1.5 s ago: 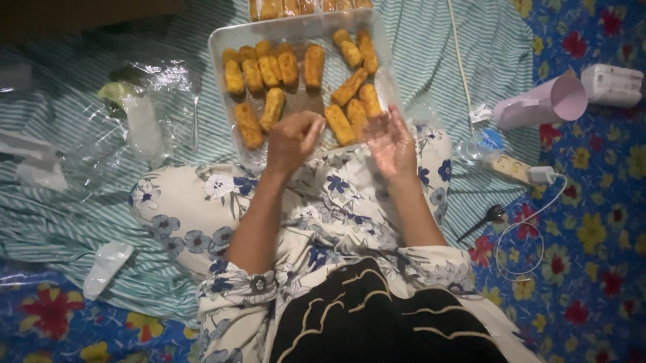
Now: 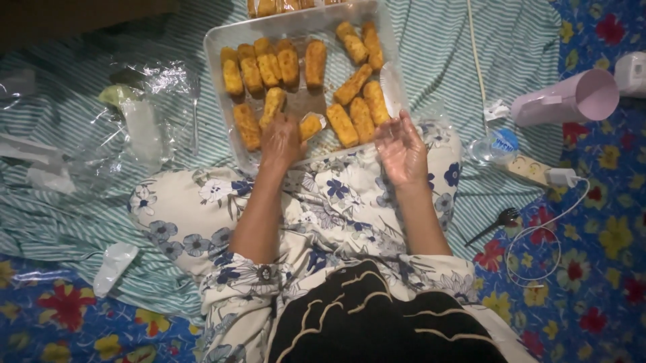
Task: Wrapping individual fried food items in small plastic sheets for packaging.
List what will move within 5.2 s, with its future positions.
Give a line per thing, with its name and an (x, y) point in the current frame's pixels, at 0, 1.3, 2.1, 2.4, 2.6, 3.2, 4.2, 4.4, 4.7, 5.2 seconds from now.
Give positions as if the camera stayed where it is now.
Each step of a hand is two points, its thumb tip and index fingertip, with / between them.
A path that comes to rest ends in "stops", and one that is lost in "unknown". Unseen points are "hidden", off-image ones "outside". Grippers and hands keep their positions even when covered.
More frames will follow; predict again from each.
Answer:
golden breaded fried roll: (306, 128) (336, 143) (334, 143) (334, 142) (334, 141) (340, 129) (350, 131) (352, 128) (345, 127) (334, 122)
small clear plastic wrapper: (406, 136) (398, 113) (387, 113) (382, 110) (383, 108) (376, 108) (377, 111) (379, 110) (366, 112) (347, 111)
left hand: (306, 145)/(295, 127) (335, 163)/(331, 141) (332, 158)/(328, 139) (332, 158)/(329, 139) (332, 157)/(329, 138) (342, 146)/(336, 125) (338, 153)/(335, 136) (336, 152)/(333, 139) (330, 152)/(325, 141) (317, 140)/(306, 122)
right hand: (406, 120)/(403, 112) (397, 97)/(394, 86) (382, 101)/(378, 86) (376, 105)/(372, 89) (378, 104)/(373, 89) (363, 101)/(358, 88) (367, 105)/(370, 86) (360, 110)/(363, 89) (341, 120)/(340, 106) (313, 135)/(314, 115)

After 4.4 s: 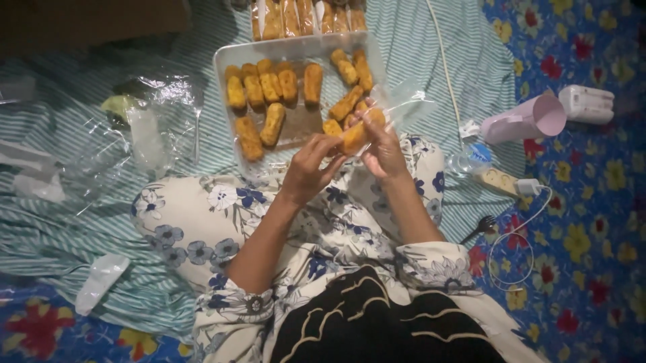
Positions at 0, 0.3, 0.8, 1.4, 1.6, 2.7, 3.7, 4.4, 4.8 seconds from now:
golden breaded fried roll: (362, 132) (360, 127) (353, 122) (360, 117) (359, 118) (361, 118) (381, 116) (352, 161) (346, 158)
small clear plastic wrapper: (384, 118) (376, 117) (360, 115) (364, 111) (363, 112) (363, 116) (378, 126) (352, 158) (348, 155)
left hand: (346, 155)/(344, 142) (342, 154)/(340, 142) (331, 142)/(325, 124) (343, 147)/(346, 135) (350, 151)/(345, 127) (339, 146)/(332, 146) (347, 166)/(333, 150) (345, 151)/(343, 128) (338, 146)/(338, 141)
right hand: (366, 118)/(366, 102) (353, 124)/(351, 112) (327, 138)/(329, 119) (374, 105)/(344, 97) (378, 100)/(348, 95) (345, 120)/(348, 111) (360, 125)/(364, 113) (352, 180)/(336, 163) (352, 178)/(340, 153)

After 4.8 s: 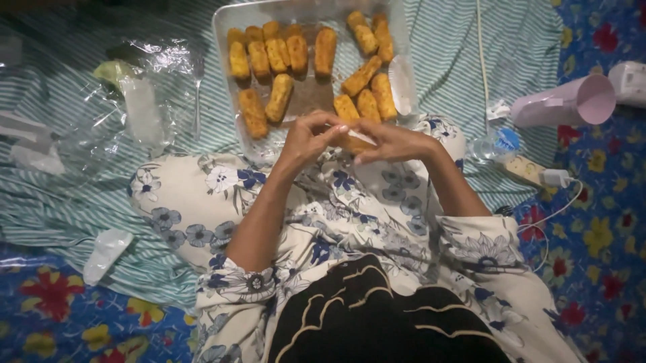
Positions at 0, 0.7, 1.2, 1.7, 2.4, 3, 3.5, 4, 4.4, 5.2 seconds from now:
golden breaded fried roll: (353, 144) (352, 145) (348, 155) (344, 158) (347, 152) (346, 146) (347, 144) (356, 154) (356, 158) (359, 147)
small clear plastic wrapper: (355, 141) (353, 142) (349, 152) (345, 153) (349, 151) (348, 145) (347, 143) (354, 151) (355, 156) (358, 144)
left hand: (345, 130)/(345, 124) (339, 123)/(336, 125) (336, 133)/(324, 139) (316, 135)/(316, 120) (348, 170)/(350, 131) (347, 161)/(343, 127) (349, 165)/(350, 130) (343, 152)/(341, 121) (343, 160)/(346, 134) (341, 152)/(339, 128)
right hand: (358, 167)/(346, 138) (372, 146)/(378, 150) (365, 152)/(377, 163) (356, 155)/(369, 164) (361, 144)/(371, 151) (372, 150)/(383, 168) (353, 175)/(354, 117) (342, 185)/(344, 135) (338, 188)/(340, 139) (351, 185)/(360, 136)

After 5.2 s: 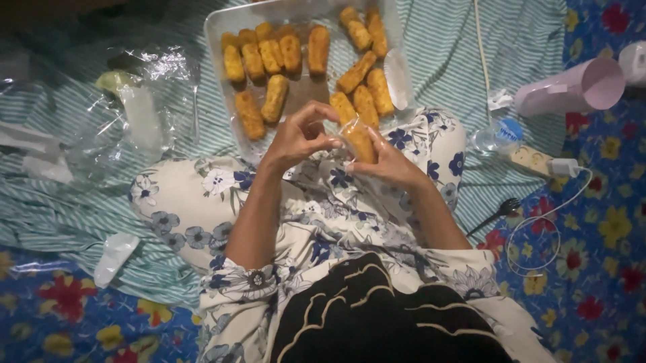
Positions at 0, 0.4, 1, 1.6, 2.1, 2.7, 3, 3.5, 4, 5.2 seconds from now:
golden breaded fried roll: (358, 142) (360, 147) (356, 151) (353, 152) (357, 143) (390, 99) (398, 98) (398, 101) (392, 105) (390, 99)
small clear plastic wrapper: (357, 139) (359, 145) (355, 149) (352, 149) (355, 140) (386, 98) (393, 98) (392, 103) (386, 107) (387, 99)
left hand: (340, 148)/(336, 124) (346, 152)/(350, 125) (341, 153)/(344, 128) (339, 156)/(340, 137) (340, 141)/(337, 124) (333, 117)/(331, 111) (339, 120)/(344, 109) (347, 137)/(347, 109) (349, 136)/(349, 121) (353, 118)/(357, 121)
right hand: (351, 181)/(359, 131) (348, 182)/(352, 130) (342, 183)/(345, 133) (344, 185)/(346, 137) (343, 174)/(348, 124) (389, 119)/(394, 85) (382, 127)/(403, 88) (369, 128)/(405, 86) (358, 133)/(397, 97) (357, 117)/(392, 93)

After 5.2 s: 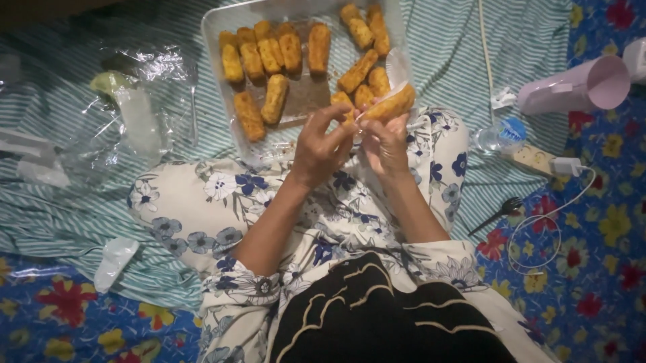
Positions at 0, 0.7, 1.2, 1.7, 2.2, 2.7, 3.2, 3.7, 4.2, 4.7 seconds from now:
left hand: (352, 125)/(357, 128) (352, 140)/(352, 134) (352, 140)/(347, 143) (350, 144)/(346, 141) (364, 147)/(365, 133) (363, 136)/(363, 123) (363, 133)/(364, 126) (358, 135)/(354, 136) (355, 139)/(348, 135) (350, 142)/(344, 124)
right hand: (357, 123)/(392, 99) (364, 124)/(404, 93) (365, 132)/(405, 97) (360, 133)/(406, 96) (361, 128)/(395, 98) (393, 109)/(397, 90) (395, 114)/(392, 94) (358, 138)/(390, 106) (355, 139)/(384, 105) (366, 138)/(395, 105)

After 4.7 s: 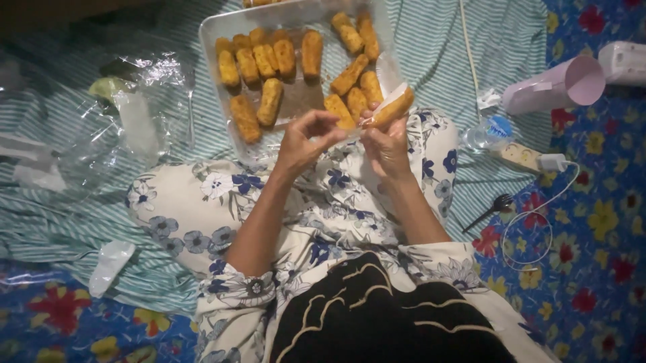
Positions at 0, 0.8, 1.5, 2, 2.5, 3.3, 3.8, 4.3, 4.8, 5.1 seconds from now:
golden breaded fried roll: (390, 109) (369, 119) (354, 137) (348, 145) (348, 152) (349, 157) (357, 144) (353, 149) stops
small clear plastic wrapper: (387, 108) (366, 118) (353, 135) (348, 142) (347, 149) (348, 155) (355, 142) (352, 147) stops
left hand: (344, 137)/(337, 120) (347, 137)/(346, 135) (348, 140)/(339, 140) (332, 128)/(327, 113) (333, 131)/(331, 118) (340, 136)/(341, 133) (328, 127)/(331, 119) (334, 140)/(335, 132) (330, 137)/(335, 131) (327, 144)/(346, 130)
right hand: (359, 133)/(385, 101) (378, 110)/(360, 104) (350, 135)/(335, 120) (341, 156)/(335, 132) (346, 196)/(338, 147) (351, 188)/(333, 157) (348, 180)/(339, 145) (348, 185)/(340, 149) stops

